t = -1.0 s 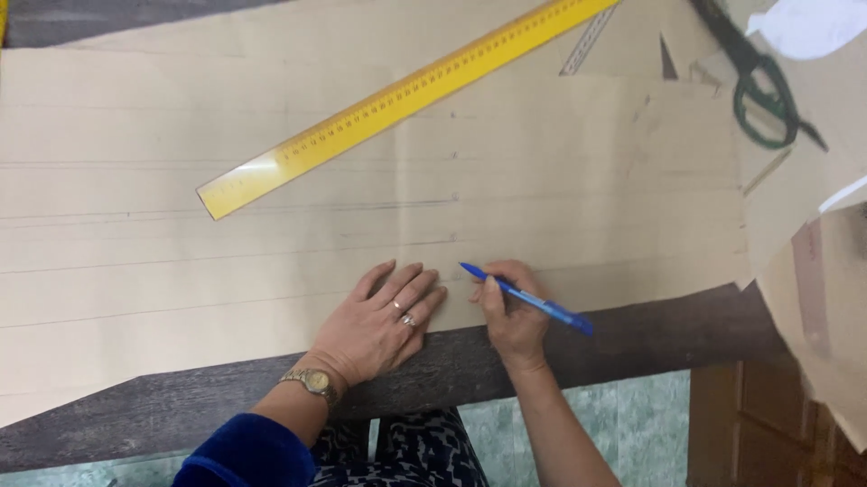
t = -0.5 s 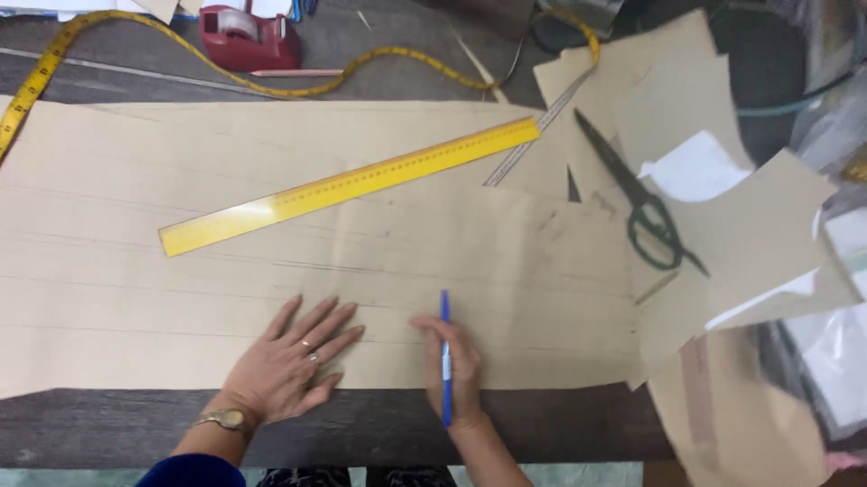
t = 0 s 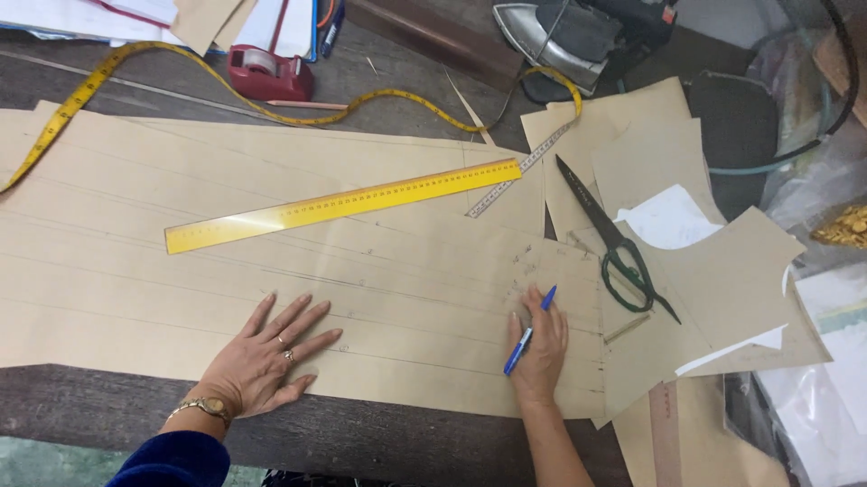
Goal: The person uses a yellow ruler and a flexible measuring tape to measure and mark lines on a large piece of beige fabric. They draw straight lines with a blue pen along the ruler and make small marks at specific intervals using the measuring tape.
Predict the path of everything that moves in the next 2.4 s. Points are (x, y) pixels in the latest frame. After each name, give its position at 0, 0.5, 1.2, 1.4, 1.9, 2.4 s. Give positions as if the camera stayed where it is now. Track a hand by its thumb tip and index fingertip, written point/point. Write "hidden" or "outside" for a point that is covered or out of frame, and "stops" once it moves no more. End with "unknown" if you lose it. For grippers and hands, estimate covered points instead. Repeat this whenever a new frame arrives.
blue pen: (530, 331) (526, 251) (501, 192) (549, 126) (513, 240) (493, 300)
right hand: (513, 317)/(522, 301) (517, 248)/(516, 231) (504, 202)/(491, 190) (539, 118)/(536, 115) (498, 221)/(504, 207) (481, 285)/(488, 274)

